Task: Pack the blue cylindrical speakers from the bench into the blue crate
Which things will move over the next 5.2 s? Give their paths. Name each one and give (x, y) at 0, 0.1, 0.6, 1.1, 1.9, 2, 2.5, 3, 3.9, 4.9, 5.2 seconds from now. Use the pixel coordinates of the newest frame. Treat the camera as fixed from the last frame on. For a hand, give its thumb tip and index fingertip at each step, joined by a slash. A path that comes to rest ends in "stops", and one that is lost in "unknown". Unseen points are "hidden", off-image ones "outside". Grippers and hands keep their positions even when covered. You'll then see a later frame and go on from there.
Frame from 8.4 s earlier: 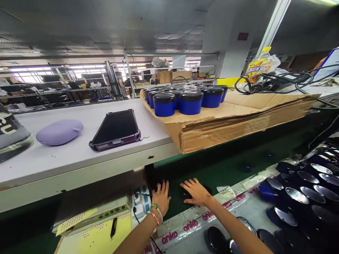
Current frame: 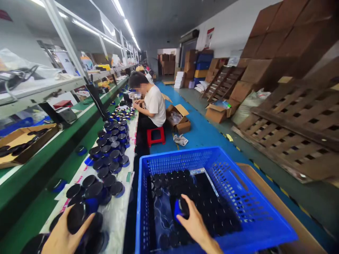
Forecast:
blue speaker with black top: hidden (111, 211) (159, 213) (159, 217) hidden hidden hidden hidden hidden hidden hidden
blue speaker with black top: (182, 209) (201, 210) (177, 212) (174, 204) (166, 213) hidden hidden hidden hidden hidden hidden
blue speaker with black top: (95, 195) (95, 195) (95, 195) (95, 195) (95, 195) (95, 195) (95, 195) (95, 195) (98, 189) (159, 203) hidden
blue speaker with black top: (117, 189) (117, 189) (117, 189) (117, 189) (117, 189) (117, 189) (117, 189) (117, 189) (110, 182) (175, 220) hidden
right hand: (181, 217)/(182, 197) (198, 215)/(199, 197) (183, 217)/(175, 204) (170, 206)/(174, 197) (167, 216)/(164, 213) (166, 219)/(160, 215) (170, 215)/(164, 206) (168, 208)/(166, 210) (112, 187)/(106, 176) (178, 225)/(170, 220) (153, 192)/(151, 189)

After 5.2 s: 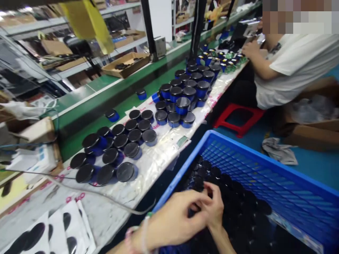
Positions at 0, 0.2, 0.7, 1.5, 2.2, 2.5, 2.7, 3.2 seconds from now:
blue speaker with black top: (107, 174) (107, 174) (110, 156) (175, 190) (184, 190) hidden hidden hidden
blue speaker with black top: (127, 172) (127, 172) (133, 149) (193, 186) (191, 214) hidden hidden hidden
blue speaker with black top: (93, 144) (93, 144) (93, 144) (93, 144) (93, 144) (93, 144) (93, 144) (100, 139)
left hand: (199, 208)/(205, 195) (121, 174)/(116, 155) (117, 160)/(105, 148) (179, 200)/(176, 169) (189, 195)/(180, 185) (215, 214)/(214, 206) (140, 168)/(140, 161) (103, 149)/(97, 131)
right hand: (201, 187)/(201, 180) (148, 185)/(144, 164) (123, 160)/(128, 144) (191, 196)/(194, 173) (195, 227)/(184, 212) (198, 192)/(197, 179) (175, 165)/(176, 151) (132, 143)/(132, 127)

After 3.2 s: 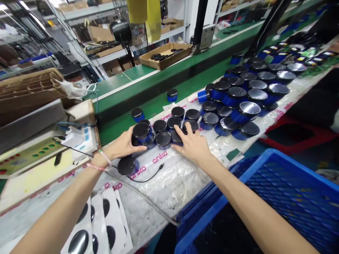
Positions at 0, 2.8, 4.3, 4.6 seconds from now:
blue speaker with black top: (138, 114) (138, 114) hidden outside
blue speaker with black top: hidden (188, 134) (184, 137) (276, 239)

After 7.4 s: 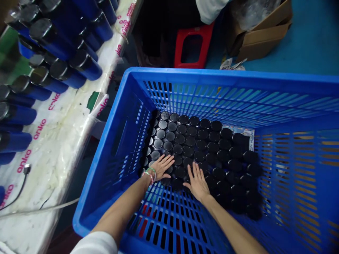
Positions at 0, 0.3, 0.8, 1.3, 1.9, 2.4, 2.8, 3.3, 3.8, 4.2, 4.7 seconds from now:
left hand: (169, 177)/(172, 161) (167, 175)/(172, 160) (198, 181)/(202, 165) (211, 192)/(214, 173) (226, 193)/(228, 175) (234, 193)/(236, 178) (226, 186)/(227, 170) (229, 181)/(228, 166) (242, 196)/(239, 175) (239, 205)/(240, 181) (236, 206)/(237, 179)
right hand: (184, 183)/(188, 166) (195, 180)/(197, 165) (200, 185)/(206, 170) (221, 188)/(227, 175) (249, 201)/(247, 184) (243, 203)/(242, 194) (237, 190)/(244, 190) (237, 198)/(236, 182) (239, 171)/(244, 158) (252, 171)/(249, 154) (248, 203)/(248, 188)

